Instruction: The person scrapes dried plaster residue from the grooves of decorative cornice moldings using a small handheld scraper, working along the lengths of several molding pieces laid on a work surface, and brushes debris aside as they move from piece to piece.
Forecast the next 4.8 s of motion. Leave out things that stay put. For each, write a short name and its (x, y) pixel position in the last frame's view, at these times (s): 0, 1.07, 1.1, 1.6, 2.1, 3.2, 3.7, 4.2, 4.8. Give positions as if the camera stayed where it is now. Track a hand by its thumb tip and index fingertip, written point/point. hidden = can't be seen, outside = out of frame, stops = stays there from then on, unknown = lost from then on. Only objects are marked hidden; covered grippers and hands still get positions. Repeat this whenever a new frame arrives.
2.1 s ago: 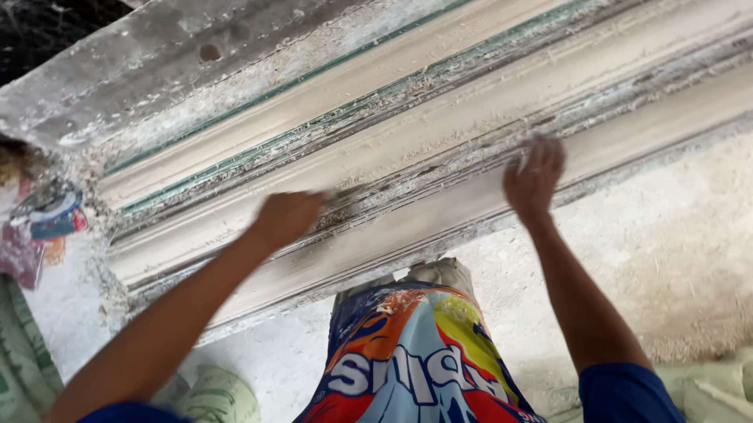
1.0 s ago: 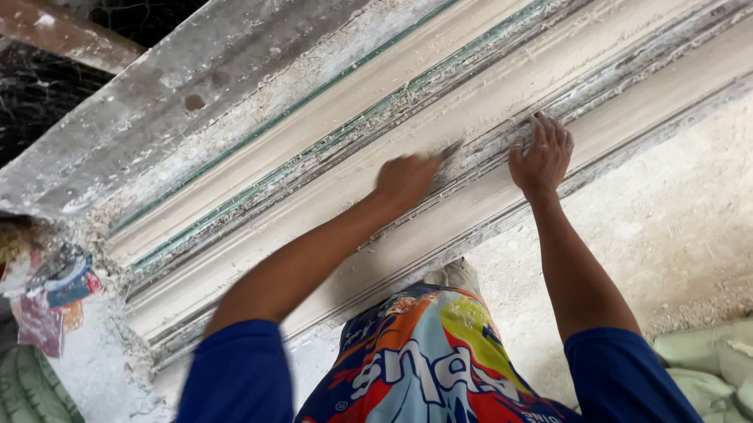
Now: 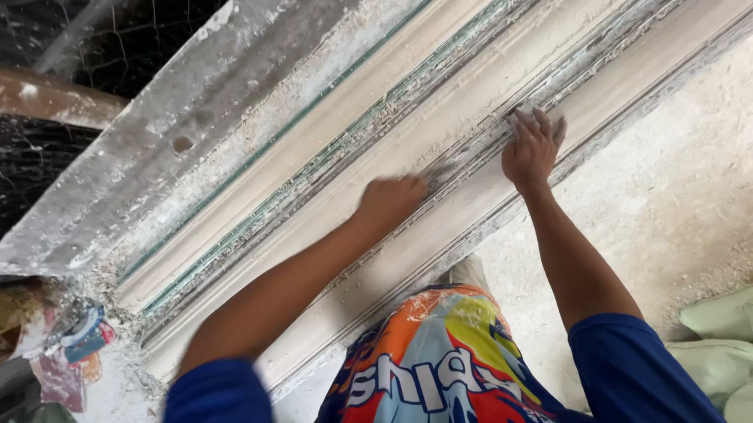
small metal scraper: (433, 176) (435, 171) (462, 149) (396, 185) (490, 102) (527, 72) (496, 90) outside outside
left hand: (411, 195)/(418, 185) (418, 202)/(428, 172) (440, 180)/(449, 153) (389, 202)/(384, 191) (478, 119)/(470, 116) (511, 93)/(513, 88) (487, 105)/(490, 92) outside outside
right hand: (514, 137)/(508, 117) (593, 54)/(596, 26) (594, 53)/(597, 26) (601, 53)/(601, 31) (604, 50)/(604, 26) (587, 73)/(596, 50) outside outside outside

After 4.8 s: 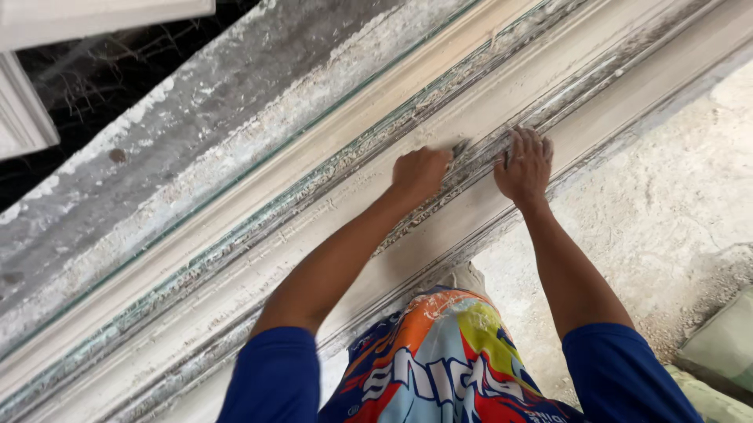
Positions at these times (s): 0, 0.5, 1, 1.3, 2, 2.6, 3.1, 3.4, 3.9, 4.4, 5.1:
small metal scraper: (454, 152) (384, 223) (422, 186) (357, 245) (377, 228) (470, 165) (489, 155) (557, 107) (576, 88) (577, 96) (599, 68)
left hand: (432, 170)/(437, 167) (364, 246)/(376, 219) (394, 208)/(409, 187) (335, 274)/(355, 244) (351, 258)/(370, 229) (459, 179)/(459, 166) (486, 164)/(486, 155) (541, 120)/(537, 123) (555, 108)/(551, 110) (566, 103)/(565, 102) (580, 86)/(575, 85)
right hand: (501, 149)/(511, 122) (501, 152)/(514, 125) (563, 107)/(574, 79) (563, 105)/(575, 79) (596, 85)/(599, 65) (598, 90)/(599, 63) (599, 89)/(600, 63) (602, 85)/(604, 64) (607, 83)/(615, 57) (615, 75)/(614, 69) (623, 78)/(626, 68)

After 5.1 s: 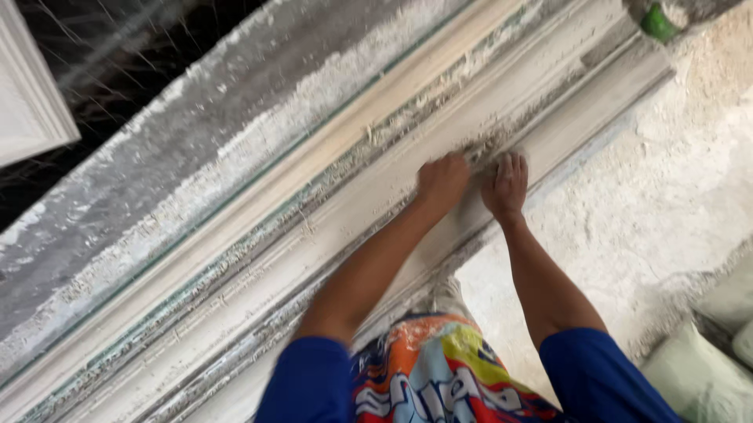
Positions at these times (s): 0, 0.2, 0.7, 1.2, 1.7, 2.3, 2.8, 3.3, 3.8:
small metal scraper: (473, 154) (381, 216) (434, 169) (467, 144) (470, 142) (589, 56) (457, 142) (362, 278) outside
left hand: (458, 171)/(456, 168) (377, 232)/(375, 218) (416, 188)/(420, 174) (451, 161)/(456, 145) (461, 165)/(462, 145) (585, 76)/(583, 52) (459, 167)/(443, 145) (386, 296)/(358, 294) outside
right hand: (494, 164)/(494, 155) (493, 168)/(483, 152) (486, 170)/(478, 154) (486, 175)/(484, 160) (599, 77)/(595, 57) (611, 59)/(614, 50) (603, 71)/(597, 54) (483, 91)/(475, 84) (247, 395)/(243, 394)

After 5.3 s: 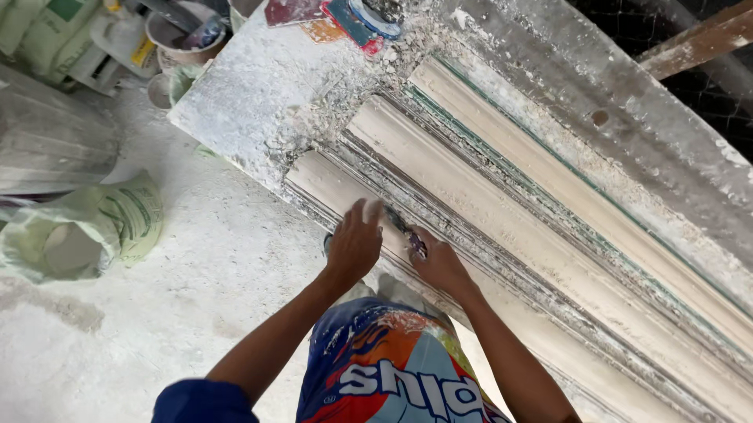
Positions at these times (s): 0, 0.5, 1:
left hand: (378, 231)/(376, 208) (392, 228)/(390, 224) (378, 217)/(374, 213)
right hand: (408, 252)/(411, 226) (406, 243)/(402, 224) (392, 231)/(387, 214)

